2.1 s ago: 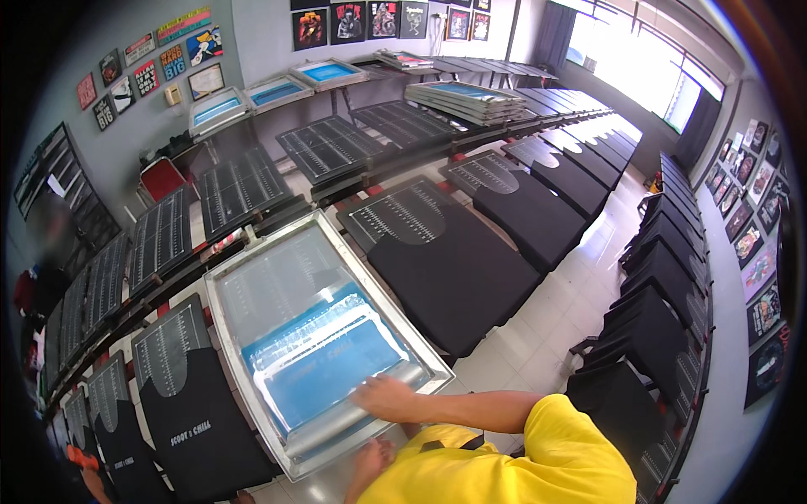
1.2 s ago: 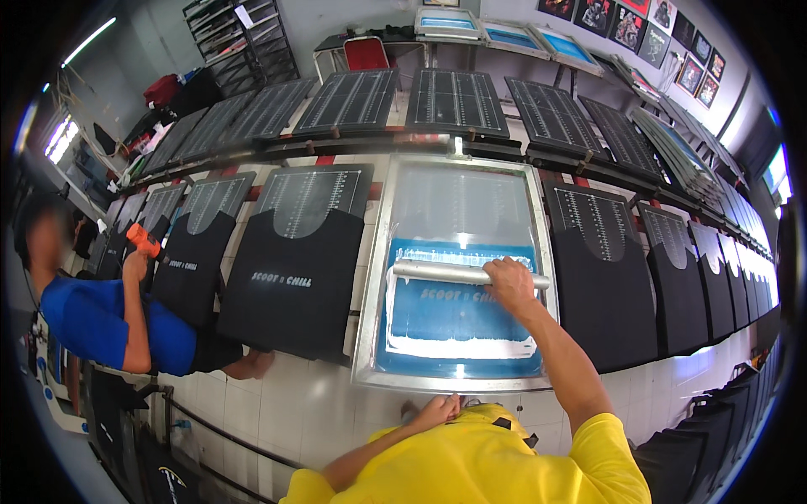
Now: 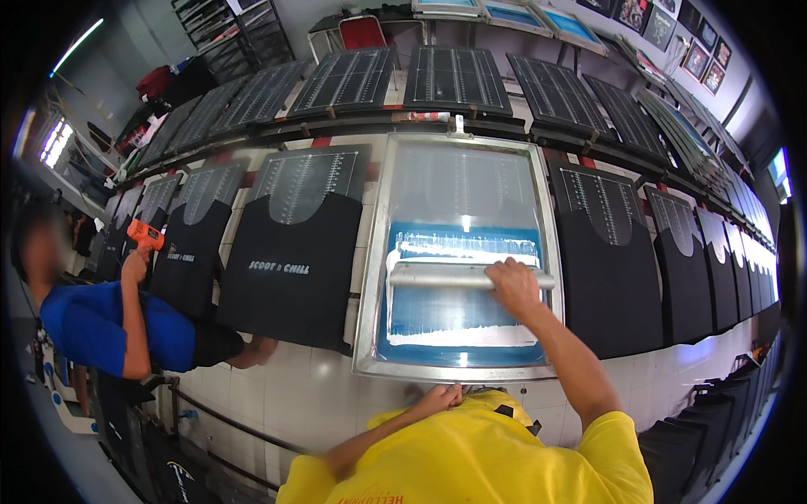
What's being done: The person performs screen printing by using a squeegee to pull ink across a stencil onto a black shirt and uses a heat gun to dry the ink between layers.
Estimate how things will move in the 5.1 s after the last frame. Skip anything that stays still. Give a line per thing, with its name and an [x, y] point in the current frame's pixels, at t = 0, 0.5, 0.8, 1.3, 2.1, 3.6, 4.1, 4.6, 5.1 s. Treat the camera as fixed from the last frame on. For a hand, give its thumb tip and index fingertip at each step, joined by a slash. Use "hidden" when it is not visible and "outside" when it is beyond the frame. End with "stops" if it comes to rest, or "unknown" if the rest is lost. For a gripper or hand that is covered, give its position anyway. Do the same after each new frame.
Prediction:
aluminium squeegee with green blade: [470, 276] [468, 303] [465, 347] [463, 358] [457, 358] [462, 347] [459, 328] [463, 299] [460, 313]
left hand: [461, 383]/[454, 404] [460, 382]/[454, 403] [462, 386]/[459, 398] [458, 390]/[463, 394] [352, 328]/[348, 320] [394, 358]/[404, 340] [393, 332]/[404, 316] [392, 304]/[404, 290] [391, 321]/[403, 303]
right hand: [495, 288]/[494, 279] [493, 312]/[493, 306] [485, 371]/[485, 350] [477, 390]/[482, 362] [558, 328]/[555, 320] [530, 357]/[530, 346] [529, 336]/[526, 325] [528, 312]/[528, 301] [526, 323]/[526, 314]

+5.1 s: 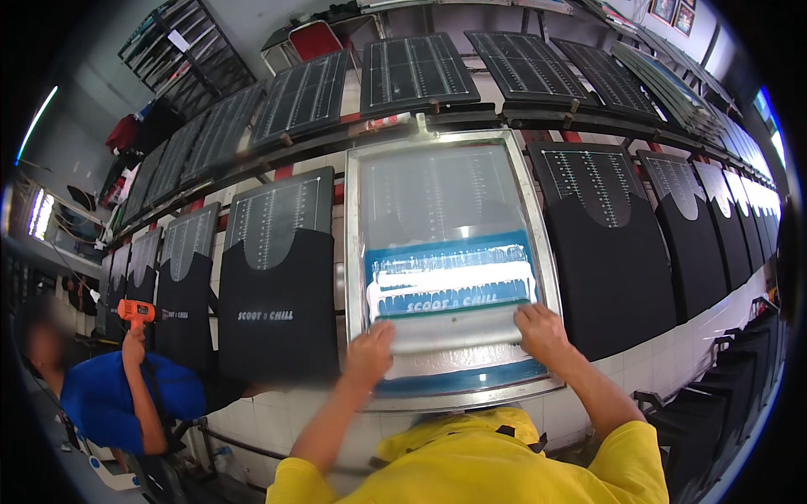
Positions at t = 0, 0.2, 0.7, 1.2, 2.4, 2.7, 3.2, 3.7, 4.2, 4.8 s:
aluminium squeegee with green blade: [454, 329] [449, 293] [460, 376] [451, 310] [450, 297] [451, 283] [461, 281] [457, 264] [458, 264] [466, 354]
left hand: [383, 351]/[391, 331] [377, 313]/[387, 294] [386, 389]/[395, 373] [380, 328]/[390, 309] [380, 313]/[388, 298] [378, 306]/[385, 288] [462, 407]/[465, 415] [461, 397]/[463, 412] stops
right hand: [525, 331]/[522, 322] [522, 298]/[517, 288] [531, 377]/[527, 364] [525, 310]/[521, 302] [518, 299]/[518, 287] [475, 297]/[472, 277] [481, 299]/[475, 284] [473, 279]/[470, 264] [472, 279]/[471, 266] [487, 367]/[482, 360]

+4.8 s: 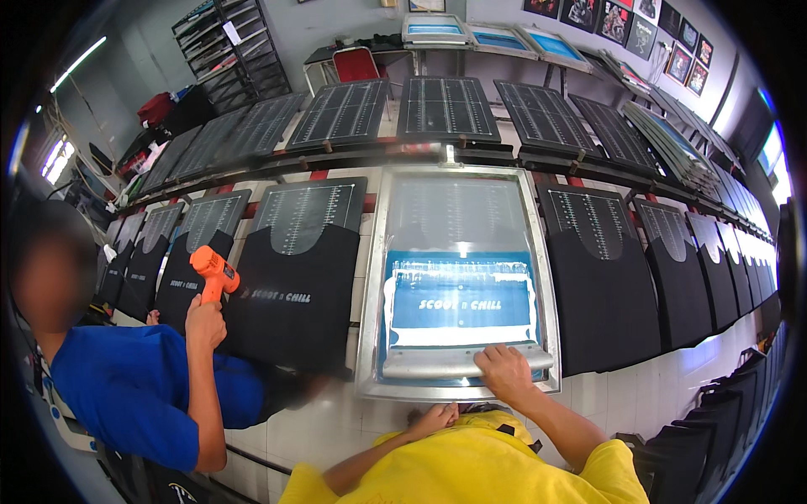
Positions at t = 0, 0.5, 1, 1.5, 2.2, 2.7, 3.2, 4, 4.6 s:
aluminium squeegee with green blade: [465, 363] [465, 293] [464, 371] [461, 382] [460, 380] [460, 380] [462, 376] [462, 336] [462, 351]
left hand: [456, 403]/[452, 421] [456, 403]/[452, 422] [455, 405]/[452, 421] [454, 407]/[456, 416] [352, 359]/[350, 357] [354, 361]/[351, 357] [399, 399]/[409, 375] [400, 344]/[407, 328] [397, 356]/[405, 341]
right hand: [486, 371]/[483, 362] [483, 302]/[479, 297] [485, 379]/[480, 368] [470, 405]/[475, 379] [554, 344]/[551, 338] [555, 345]/[554, 340] [527, 393]/[518, 367] [526, 342]/[522, 333] [526, 359]/[522, 346]

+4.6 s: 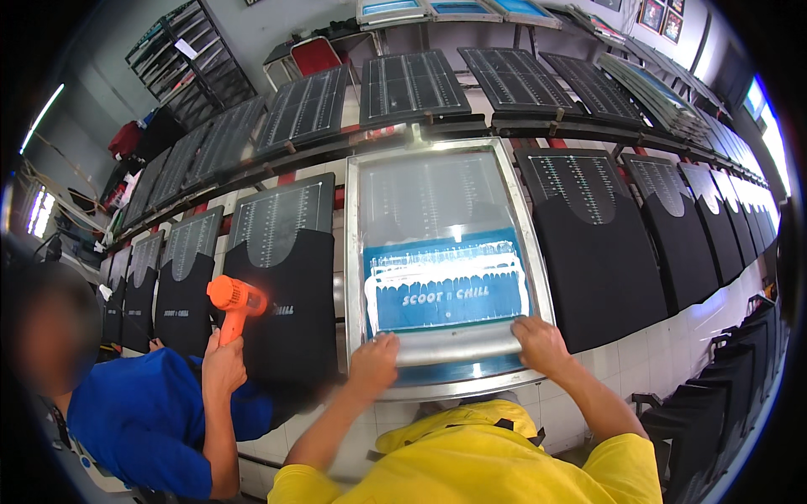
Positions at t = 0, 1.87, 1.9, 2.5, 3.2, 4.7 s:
aluminium squeegee with green blade: [454, 345] [460, 372] stops
metal screen printing frame with blue stencil: [441, 262] [441, 262] [441, 264] [434, 266] [436, 264] [584, 221]
left hand: [388, 358]/[394, 341] [388, 386]/[374, 360] [379, 378]/[363, 356] [340, 359]/[338, 355] [338, 352]/[341, 351] [557, 299]/[538, 300]
right hand: [523, 344]/[518, 332] [534, 353]/[542, 331] [541, 345]/[548, 325] [547, 325]/[542, 321] [548, 321]/[544, 317] [664, 263]/[662, 259]

